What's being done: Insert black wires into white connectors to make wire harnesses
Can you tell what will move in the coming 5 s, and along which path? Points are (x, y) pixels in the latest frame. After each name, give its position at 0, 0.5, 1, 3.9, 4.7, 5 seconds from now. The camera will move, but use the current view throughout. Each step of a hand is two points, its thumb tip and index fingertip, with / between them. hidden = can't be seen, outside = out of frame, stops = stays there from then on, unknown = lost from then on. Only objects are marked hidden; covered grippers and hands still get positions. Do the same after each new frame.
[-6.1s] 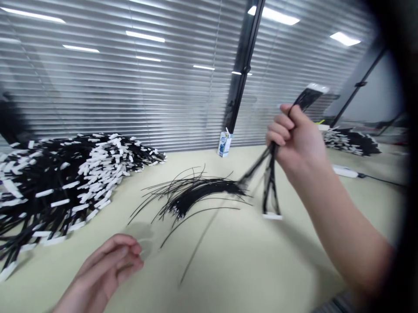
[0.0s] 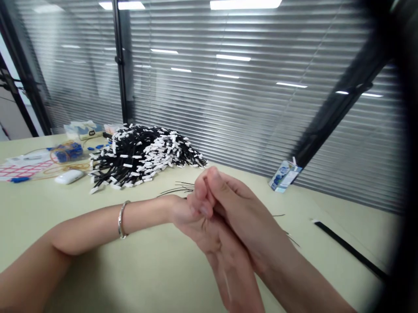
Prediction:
black wire harness with white connectors: hidden hidden hidden (218, 269) (189, 259) (179, 229)

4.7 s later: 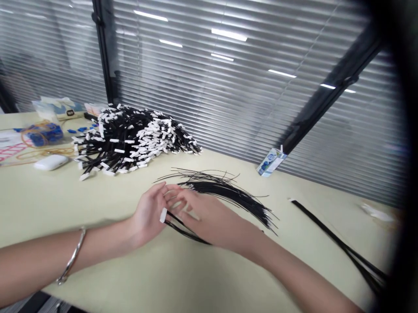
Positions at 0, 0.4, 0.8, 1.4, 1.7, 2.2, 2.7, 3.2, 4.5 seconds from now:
black wire harness with white connectors: (193, 237) (182, 211) (210, 230) (207, 249) (185, 225) (217, 262) (197, 249) (214, 252) (230, 235)
small bunch of black wires: hidden hidden hidden hidden hidden hidden hidden (219, 191) (199, 234)
left hand: (169, 184)/(179, 188) (168, 195)/(175, 192) unknown
right hand: (179, 213)/(176, 206) (186, 206)/(177, 202) (195, 195)/(180, 182) (190, 203)/(183, 191) (190, 220)/(181, 199) (218, 227)/(206, 227) (212, 199)/(206, 192) (204, 188)/(200, 190) (192, 234)/(189, 235)

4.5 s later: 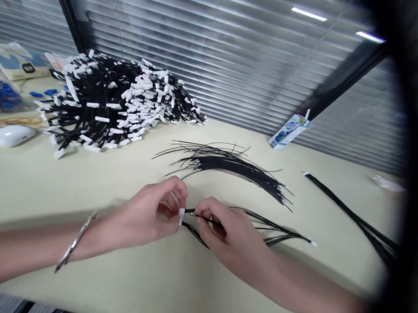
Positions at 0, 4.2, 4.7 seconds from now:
black wire harness with white connectors: (255, 226) (214, 247) (219, 245)
small bunch of black wires: (212, 223) hidden (199, 238)
left hand: (179, 220)/(185, 206) (180, 247)/(188, 218) (187, 240)/(186, 218)

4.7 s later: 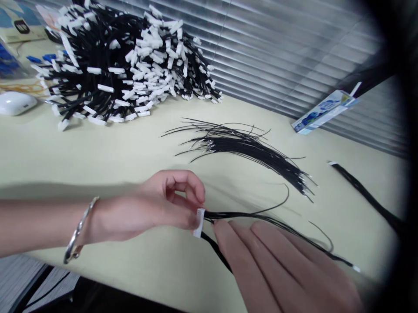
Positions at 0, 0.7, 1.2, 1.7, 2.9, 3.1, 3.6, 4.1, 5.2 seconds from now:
black wire harness with white connectors: (242, 235) (230, 232) (231, 241) (232, 242) (252, 225) (255, 230) (255, 231) (249, 222) (236, 222)
small bunch of black wires: (216, 223) (218, 210) (244, 238) (242, 242) hidden hidden hidden hidden hidden
small bunch of black wires: hidden hidden hidden hidden hidden hidden (227, 145) (262, 188) (251, 222)
left hand: (202, 225)/(202, 202) (203, 214)/(200, 193) (201, 224)/(198, 198) (203, 227)/(200, 199) (203, 210)/(200, 193) (207, 222)/(202, 204) (206, 226)/(202, 207) (202, 207)/(199, 190) (197, 208)/(196, 193)
right hand: (233, 249)/(216, 232) (248, 226)/(230, 232) (232, 226)/(226, 239) (239, 225)/(220, 232) (250, 189)/(231, 181) (224, 158)/(216, 154) (197, 153)/(193, 155) (240, 188)/(233, 196) (252, 222)/(246, 245)

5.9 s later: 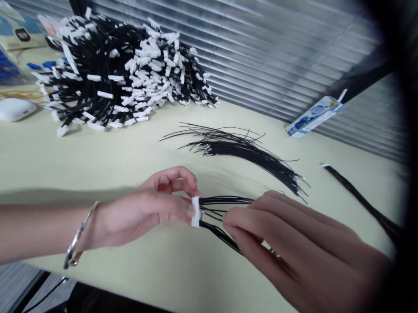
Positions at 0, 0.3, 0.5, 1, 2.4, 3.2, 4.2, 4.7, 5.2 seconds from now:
black wire harness with white connectors: (232, 223) (229, 223) (225, 224) (241, 226) (228, 224) (228, 227) (265, 222) (268, 222) (252, 223)
small bunch of black wires: (225, 221) (219, 214) (217, 212) (248, 203) (241, 218) (241, 214) (211, 215) (208, 213) hidden
left hand: (193, 212)/(192, 194) (195, 212)/(194, 195) (195, 213)/(194, 196) (195, 211)/(195, 191) (193, 211)/(193, 193) (193, 216)/(195, 193) (200, 218)/(197, 196) (199, 218)/(197, 197) (200, 214)/(199, 197)
right hand: (241, 227)/(235, 251) (236, 228)/(227, 239) (234, 226)/(220, 228) (231, 203)/(230, 212) (231, 216)/(211, 205) (226, 217)/(224, 207) (223, 226)/(205, 228) (219, 221)/(202, 227) (231, 160)/(224, 153)

